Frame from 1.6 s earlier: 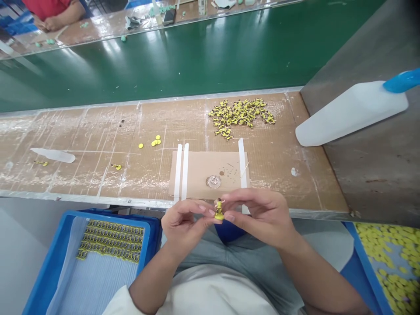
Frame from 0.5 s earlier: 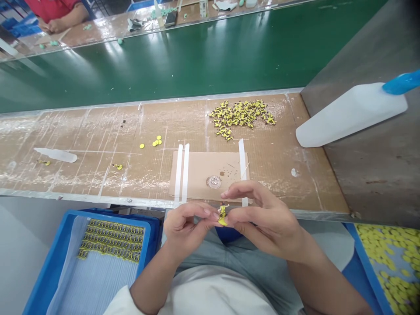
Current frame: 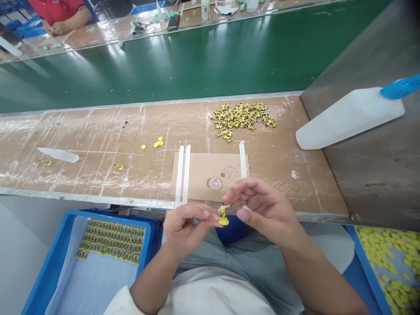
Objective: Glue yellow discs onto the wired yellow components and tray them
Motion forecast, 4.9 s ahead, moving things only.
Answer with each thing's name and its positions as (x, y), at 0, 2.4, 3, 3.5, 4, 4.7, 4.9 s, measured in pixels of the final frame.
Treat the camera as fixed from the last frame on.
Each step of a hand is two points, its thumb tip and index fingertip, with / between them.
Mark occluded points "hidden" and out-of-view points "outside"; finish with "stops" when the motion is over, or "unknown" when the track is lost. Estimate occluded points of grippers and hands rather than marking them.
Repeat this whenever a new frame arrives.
yellow figurine on round base: (223, 216) (125, 167) stops
yellow disc: (156, 145) (152, 145) (180, 145) (193, 124) (199, 130) (194, 132) (189, 135)
left hand: (216, 223)/(207, 217) outside (180, 143)/(190, 140) (192, 127)/(193, 123) (198, 134)/(200, 129) (193, 134)/(193, 128) (188, 139)/(189, 133)
right hand: (234, 216)/(231, 194) (155, 148)/(152, 142) (182, 152)/(184, 136) (226, 125)/(228, 120) (227, 140)/(230, 138) (226, 145)/(224, 142) (228, 143)/(228, 138)

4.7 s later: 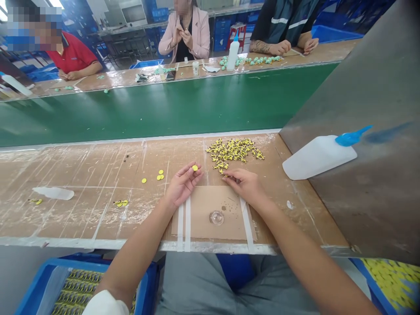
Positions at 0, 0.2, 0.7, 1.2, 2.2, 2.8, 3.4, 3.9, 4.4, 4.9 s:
yellow disc: (195, 168) (191, 172) (184, 218) (188, 213) (193, 218) stops
small yellow and black figurine: (223, 176) (226, 175) hidden hidden (220, 211) stops
left hand: (194, 169)/(194, 164) (190, 175)/(190, 169) (187, 222)/(181, 211) (190, 217)/(185, 207) (195, 222)/(192, 211) stops
right hand: (224, 178)/(222, 174) (226, 177)/(226, 171) (247, 186)/(244, 182) (257, 191)/(250, 188) (226, 212)/(225, 206) (225, 216)/(222, 211) (224, 217)/(221, 213) stops

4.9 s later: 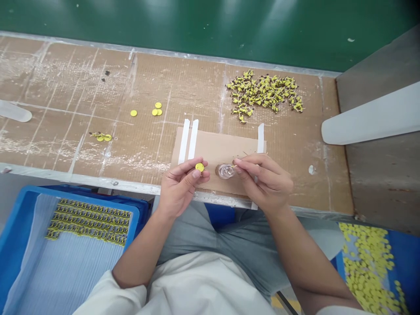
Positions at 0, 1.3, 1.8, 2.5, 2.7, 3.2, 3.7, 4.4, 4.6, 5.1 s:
yellow disc: (199, 167) (238, 193) (234, 195) stops
small yellow and black figurine: (234, 165) (253, 192) (247, 194) (245, 196) (244, 196) stops
left hand: (201, 172)/(199, 159) (238, 196)/(239, 181) (234, 198)/(234, 183) (234, 198)/(232, 184) (234, 198)/(232, 182) (234, 196)/(232, 182) (234, 197)/(230, 183) stops
right hand: (238, 171)/(236, 164) (258, 192)/(272, 185) (253, 194)/(265, 189) (251, 196)/(266, 192) (249, 197)/(263, 192) (249, 196)/(261, 191) (249, 195)/(262, 190) (248, 196)/(260, 193) (248, 196)/(259, 194) (248, 196)/(256, 193)

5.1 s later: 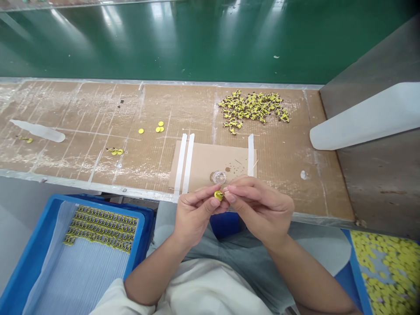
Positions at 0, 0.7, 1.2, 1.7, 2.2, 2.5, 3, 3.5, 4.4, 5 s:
yellow disc: (218, 195) (218, 195) (219, 196) (220, 195) (222, 196) (225, 202) (229, 212) (232, 218) (232, 225) (231, 227)
small yellow and black figurine: (222, 194) (222, 194) (223, 195) (224, 194) (227, 195) (233, 202) (236, 213) (240, 217) (232, 220) (234, 222)
left hand: (219, 200)/(217, 187) (220, 200)/(218, 187) (221, 201)/(219, 187) (223, 200)/(220, 186) (223, 203)/(220, 187) (227, 211)/(223, 194) (233, 222)/(229, 207) (236, 232)/(235, 212) (231, 228)/(223, 223) (231, 230)/(219, 221)
right hand: (230, 197)/(230, 192) (229, 197)/(230, 192) (229, 197)/(230, 192) (229, 197)/(230, 192) (233, 199)/(234, 191) (238, 207)/(242, 202) (245, 221)/(246, 222) (248, 220)/(250, 219) (237, 218)/(237, 217) (239, 224)/(237, 220)

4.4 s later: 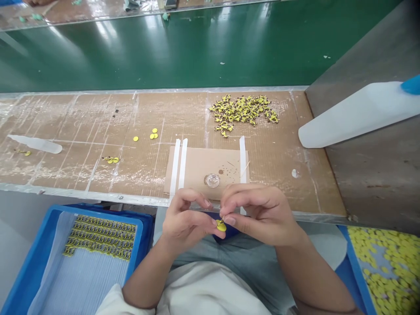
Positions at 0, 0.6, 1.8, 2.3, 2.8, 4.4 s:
yellow disc: (221, 227) (221, 228) (221, 220) (219, 226) (232, 236) (227, 230)
small yellow and black figurine: (221, 221) (223, 224) (221, 214) (217, 221) (237, 237) (226, 225)
left hand: (222, 230)/(213, 225) (222, 232)/(209, 223) (221, 228)/(209, 219) (218, 227)/(209, 230) (219, 243)/(221, 251) (218, 225)/(218, 239)
right hand: (225, 219)/(224, 218) (227, 225)/(224, 222) (226, 213)/(220, 204) (225, 222)/(218, 216) (249, 246)/(248, 243) (227, 222)/(223, 218)

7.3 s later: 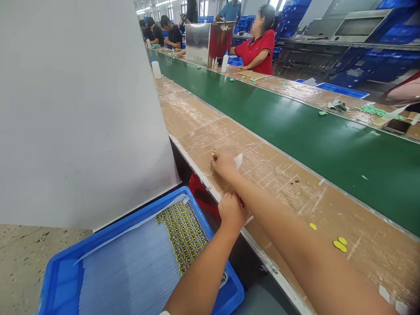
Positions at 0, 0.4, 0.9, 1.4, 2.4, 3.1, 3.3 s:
yellow disc: (337, 244) (337, 244) (337, 244) (342, 244) (362, 260) outside outside
left hand: (239, 199)/(240, 196) (239, 200)/(239, 197) (241, 200)/(242, 198) (352, 264)/(362, 258) (394, 273)/(408, 276) outside outside
right hand: (211, 159)/(214, 158) (212, 159)/(215, 156) outside/(412, 269) outside outside outside outside

